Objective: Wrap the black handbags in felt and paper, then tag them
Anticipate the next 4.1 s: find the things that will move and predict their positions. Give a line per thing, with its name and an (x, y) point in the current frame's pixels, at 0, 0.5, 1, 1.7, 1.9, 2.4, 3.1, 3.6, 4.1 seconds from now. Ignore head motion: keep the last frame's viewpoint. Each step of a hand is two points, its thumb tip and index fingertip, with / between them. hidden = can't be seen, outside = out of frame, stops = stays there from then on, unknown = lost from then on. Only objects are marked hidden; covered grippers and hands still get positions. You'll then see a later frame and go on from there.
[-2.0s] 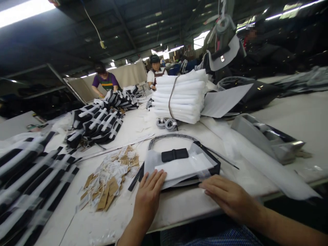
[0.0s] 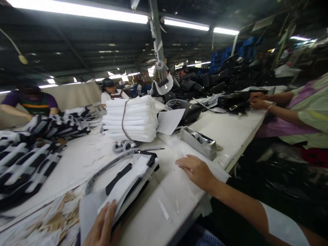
black handbag wrapped in white felt: hidden (119, 194) (120, 175) (148, 192) (144, 199) (142, 200) (147, 191) stops
long translucent paper band: hidden (166, 203) (144, 195) (118, 187) (112, 184) (111, 185) (99, 185) (114, 224) (132, 232)
right hand: (180, 168)/(175, 168) (163, 210)/(158, 186) unknown

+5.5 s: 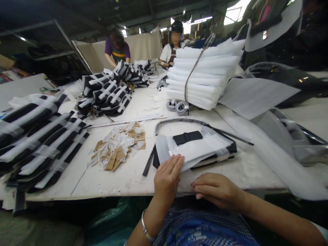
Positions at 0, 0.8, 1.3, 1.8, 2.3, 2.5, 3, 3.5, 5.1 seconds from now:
long translucent paper band: (187, 181) (184, 190) (188, 198) (193, 207) (186, 191) (193, 209) (196, 207) (197, 199) (170, 151)
left hand: (171, 170)/(183, 157) (171, 171)/(184, 158) (174, 169)/(185, 158) (184, 172)/(185, 158) (183, 172)/(184, 159) (182, 172)/(184, 159) (183, 177)/(184, 160) (180, 170)/(184, 160) (181, 175)/(183, 159)
right hand: (199, 193)/(193, 189) (194, 209)/(186, 214) (203, 222)/(196, 222) (214, 240)/(206, 236) (202, 213)/(193, 197) (199, 198)/(188, 194) (203, 203)/(192, 202) (205, 196)/(193, 195) (175, 144)/(174, 141)

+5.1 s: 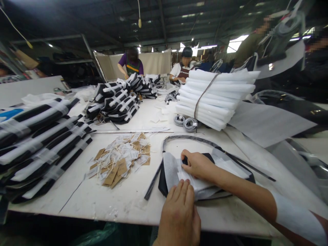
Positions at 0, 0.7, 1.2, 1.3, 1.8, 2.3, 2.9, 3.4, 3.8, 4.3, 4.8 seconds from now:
piece of clear tape: hidden hidden hidden hidden outside (267, 192) (186, 177) (185, 178) (183, 171) (180, 163) hidden
left hand: (192, 207)/(195, 185) (189, 196)/(193, 184) (190, 197)/(193, 183) (190, 197)/(193, 183) (191, 198)/(197, 183) (189, 199)/(194, 185) (190, 199)/(194, 187) (191, 198)/(194, 187) (189, 196)/(193, 188) (188, 195)/(193, 187) (189, 199)/(193, 188)
right hand: (184, 165)/(183, 160) outside outside outside outside unknown

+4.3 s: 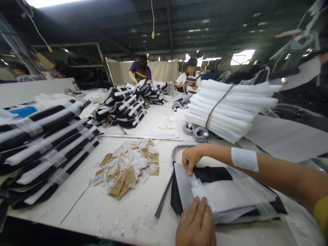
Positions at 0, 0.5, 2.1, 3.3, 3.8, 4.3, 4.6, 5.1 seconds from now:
black handbag wrapped in white felt: (223, 193) (223, 193) (215, 190) (189, 176) (189, 176) (192, 178) (189, 179) (193, 186)
coiled wrapped shoulder strap: (200, 134) (200, 134) (200, 134) hidden hidden (179, 151) (182, 151) (182, 146)
left hand: (208, 218)/(212, 208) (207, 221)/(211, 208) (178, 183)/(164, 171) unknown
right hand: (191, 179)/(190, 172) (195, 188)/(182, 164) (246, 172)/(241, 162) (249, 197)/(242, 185) unknown

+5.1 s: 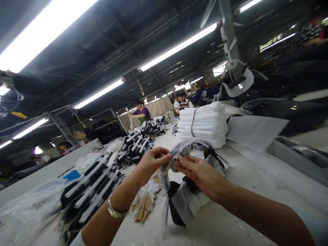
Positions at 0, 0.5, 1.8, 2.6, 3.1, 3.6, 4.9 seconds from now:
black handbag wrapped in white felt: (190, 191) (190, 192) hidden hidden (195, 184) (196, 189) (200, 185)
coiled wrapped shoulder strap: (174, 163) (181, 162) hidden hidden (190, 153) (191, 163) (194, 160)
small paper strip: hidden hidden hidden outside (227, 158) (194, 151) (197, 151)
left hand: (175, 155)/(172, 154) (183, 158)/(181, 156) unknown
right hand: (179, 158)/(177, 158) (195, 159)/(187, 159) outside outside (248, 166)/(242, 170) (203, 161)/(200, 164) (208, 144)/(201, 150)

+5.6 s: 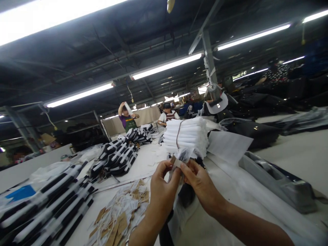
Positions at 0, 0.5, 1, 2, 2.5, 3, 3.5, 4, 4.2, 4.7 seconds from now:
black handbag wrapped in white felt: (183, 198) (183, 200) (188, 194) (192, 189) (192, 190) (192, 190) (186, 202) (180, 211) (179, 209) (182, 203)
coiled wrapped shoulder strap: hidden hidden hidden (168, 177) (169, 178) (169, 178) (175, 179) (173, 181) (172, 181) (169, 176)
small paper strip: (177, 164) (177, 166) (175, 168) (176, 173) (175, 172) (174, 172) (183, 172) (181, 172) (179, 171) (176, 169)
piece of clear tape: hidden hidden hidden hidden hidden (324, 216) (209, 188) (184, 175) (182, 174) hidden
left hand: (180, 167)/(177, 168) (174, 169)/(176, 163) (170, 179)/(173, 163) (175, 171)/(169, 165) unknown
right hand: (179, 163)/(181, 171) (177, 163)/(182, 172) (180, 167)/(174, 171) (267, 165)/(267, 166) (288, 167)/(288, 175) (322, 207)/(325, 216) (214, 191)/(210, 195) (184, 175)/(187, 185) (182, 175)/(185, 184) (190, 173)/(189, 172)

